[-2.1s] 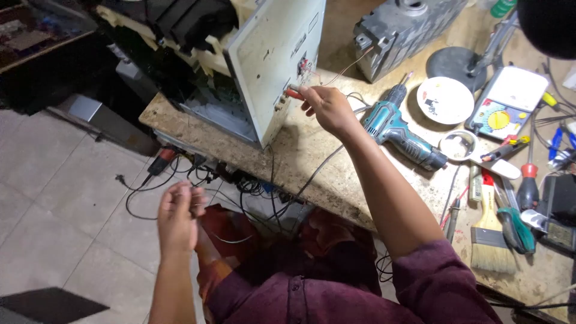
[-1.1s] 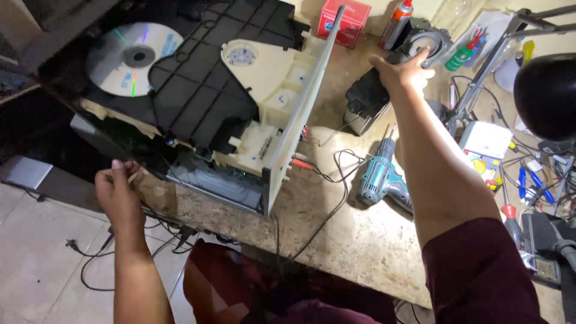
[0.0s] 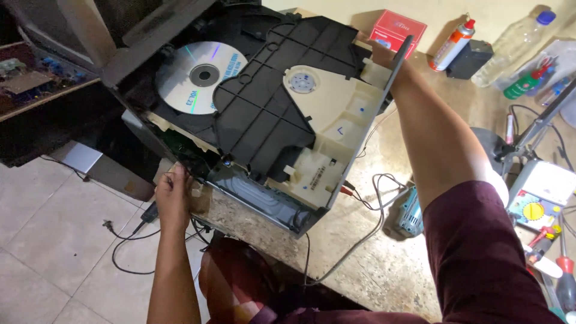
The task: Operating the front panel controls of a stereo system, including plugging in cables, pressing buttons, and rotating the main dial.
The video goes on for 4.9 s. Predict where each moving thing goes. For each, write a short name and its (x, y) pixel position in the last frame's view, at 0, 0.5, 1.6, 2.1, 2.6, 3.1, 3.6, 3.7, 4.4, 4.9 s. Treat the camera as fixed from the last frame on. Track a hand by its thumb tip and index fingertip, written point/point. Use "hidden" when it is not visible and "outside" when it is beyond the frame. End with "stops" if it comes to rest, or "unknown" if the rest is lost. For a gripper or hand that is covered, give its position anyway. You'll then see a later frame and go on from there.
black LG stereo unit: (256, 112) (256, 112) (271, 99) (268, 97) (250, 107) (286, 111) (326, 143) (340, 146) (335, 204) (288, 239)
left hand: (178, 166)/(179, 182) (182, 165)/(183, 180) (182, 122)/(190, 129) (199, 116)/(211, 122) (203, 137)/(215, 142) (204, 152)/(217, 155) (237, 191)/(252, 198) (240, 194)/(251, 201) (256, 191)/(248, 204) (259, 218)/(253, 211)
right hand: (356, 31)/outside (410, 137)/(426, 116) (358, 208)/(380, 194) (346, 205)/(354, 201) (354, 183)/(361, 180) (401, 135)/(408, 132) (396, 124)/(396, 128) (394, 127)/(394, 129) (401, 246)/(405, 242) (386, 243)/(387, 250)

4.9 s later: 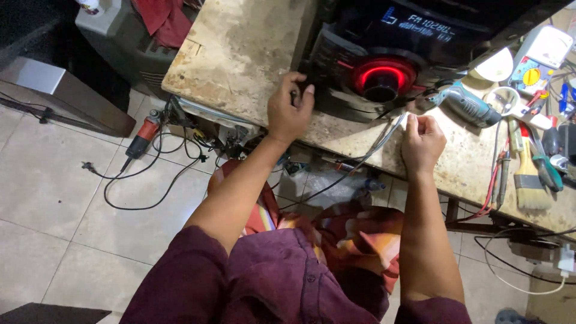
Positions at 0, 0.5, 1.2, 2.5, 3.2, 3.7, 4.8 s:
left hand: (310, 88)/(304, 81) (313, 95)/(319, 64) (315, 93)/(306, 55) (316, 102)/(313, 64) (314, 99)/(316, 62) (265, 69)/(273, 54) (265, 72)/(270, 66)

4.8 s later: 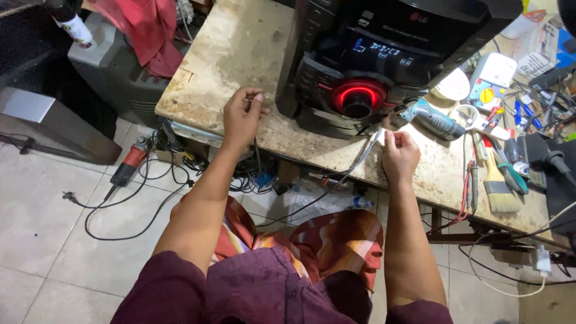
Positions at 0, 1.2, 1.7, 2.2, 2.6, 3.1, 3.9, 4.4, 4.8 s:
left hand: (258, 98)/(262, 93) (266, 105)/(266, 101) (254, 96)/(258, 95) (259, 98)/(262, 91) (258, 97)/(264, 102) (254, 90)/(259, 99) (299, 86)/(286, 97) (294, 81)/(284, 98) (296, 76)/(290, 95)

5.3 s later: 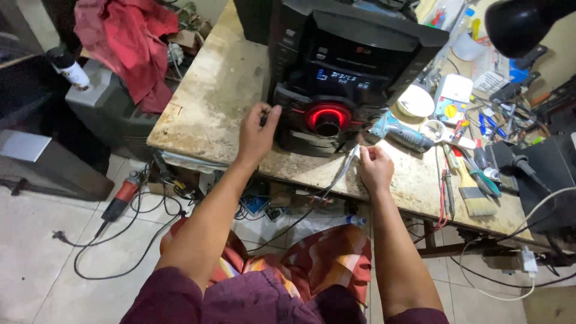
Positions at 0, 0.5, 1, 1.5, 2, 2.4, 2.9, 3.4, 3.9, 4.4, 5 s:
left hand: (279, 109)/(273, 116) (277, 112)/(271, 114) (279, 112)/(274, 117) (277, 104)/(277, 114) (275, 105)/(275, 118) (274, 104)/(277, 117) (266, 107)/(271, 117) (268, 110)/(268, 120) stops

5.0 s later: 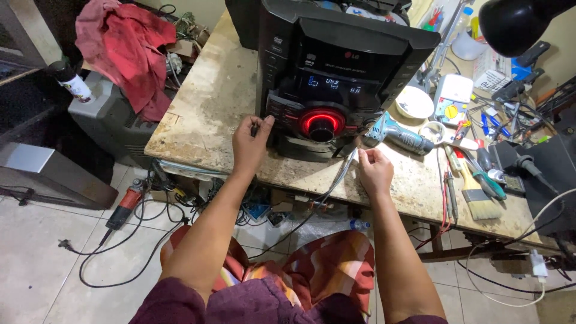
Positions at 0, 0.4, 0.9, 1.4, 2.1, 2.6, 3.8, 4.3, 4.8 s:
left hand: (268, 118)/(264, 129) (267, 117)/(263, 129) (257, 129)/(258, 136) (275, 137)/(274, 114) (272, 136)/(273, 113) (270, 134)/(269, 110) (276, 131)/(274, 102) stops

